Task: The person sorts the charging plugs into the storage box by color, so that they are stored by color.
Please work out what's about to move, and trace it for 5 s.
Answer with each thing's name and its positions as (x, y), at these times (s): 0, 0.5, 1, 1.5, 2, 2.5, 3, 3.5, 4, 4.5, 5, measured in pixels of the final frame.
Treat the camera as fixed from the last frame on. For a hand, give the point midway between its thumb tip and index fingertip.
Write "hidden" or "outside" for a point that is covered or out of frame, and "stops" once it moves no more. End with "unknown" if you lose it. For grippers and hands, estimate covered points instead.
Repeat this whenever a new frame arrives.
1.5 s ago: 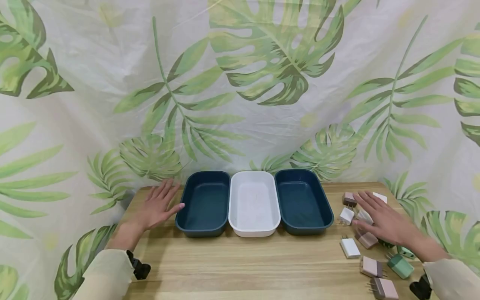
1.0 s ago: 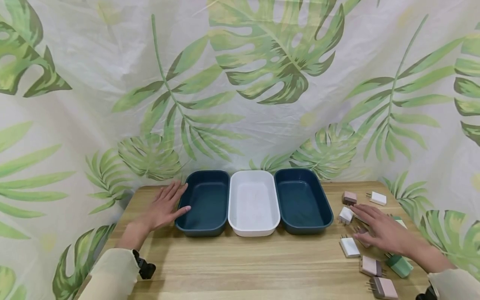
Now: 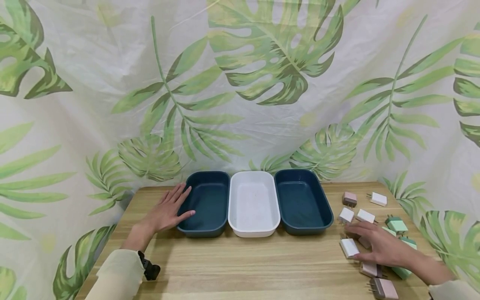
white charging plug: (349, 247) (350, 247) (349, 248) (352, 244) (357, 237) (355, 227) (341, 221) (321, 217) (299, 212) (281, 209) (265, 208)
right hand: (336, 242) (334, 246) (334, 246) (336, 243) (342, 237) (342, 228) (327, 221) (309, 218) (288, 213) (270, 212) (254, 210)

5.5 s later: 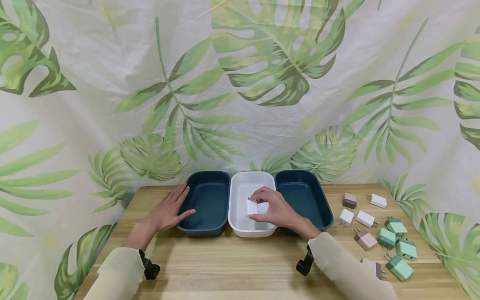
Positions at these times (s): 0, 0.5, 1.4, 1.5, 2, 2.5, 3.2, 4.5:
white charging plug: (252, 208) (238, 205) (223, 200) (222, 199) (219, 197) (220, 211) (218, 215) (218, 215)
right hand: (242, 209) (228, 207) (213, 201) (212, 200) (209, 198) (209, 196) (216, 197) (252, 211)

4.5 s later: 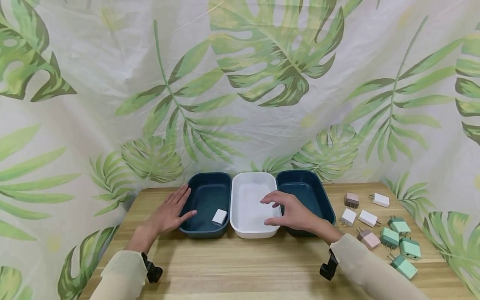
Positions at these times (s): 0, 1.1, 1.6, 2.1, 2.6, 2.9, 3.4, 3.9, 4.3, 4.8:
right hand: (254, 212) (290, 210) (305, 209) (319, 208) (328, 209) (332, 211) (336, 213) stops

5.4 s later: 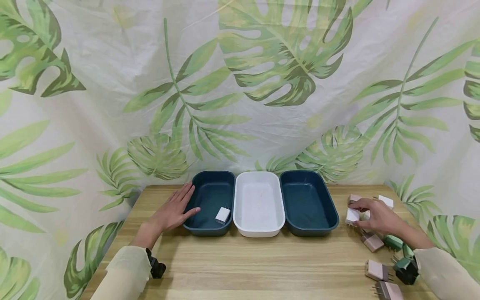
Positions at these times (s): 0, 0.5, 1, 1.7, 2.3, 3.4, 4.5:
small white charging plug: (353, 216) (351, 210) (339, 207) (318, 204) (297, 205) (268, 199) (239, 198)
right hand: (340, 215) (338, 210) (328, 206) (307, 204) (287, 205) (257, 201) (230, 198)

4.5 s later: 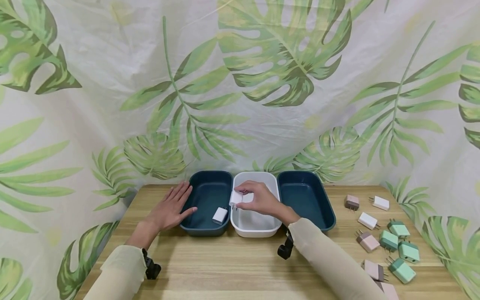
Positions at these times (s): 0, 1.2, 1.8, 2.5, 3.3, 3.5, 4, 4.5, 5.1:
small white charging plug: (236, 198) (226, 191) (221, 197) stops
right hand: (227, 198) (217, 191) (217, 190) (224, 193) (239, 201) (245, 203) (258, 205) (268, 208) (285, 210)

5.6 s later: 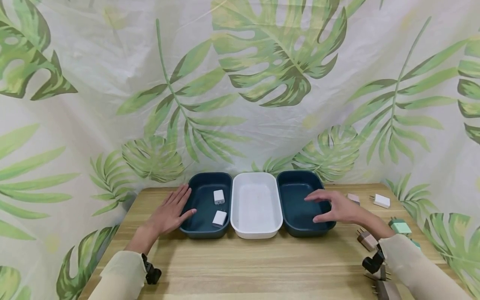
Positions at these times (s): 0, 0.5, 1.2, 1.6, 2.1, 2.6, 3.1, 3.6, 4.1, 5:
right hand: (299, 209) (318, 206) (335, 208) (343, 212) (351, 215) (355, 218) stops

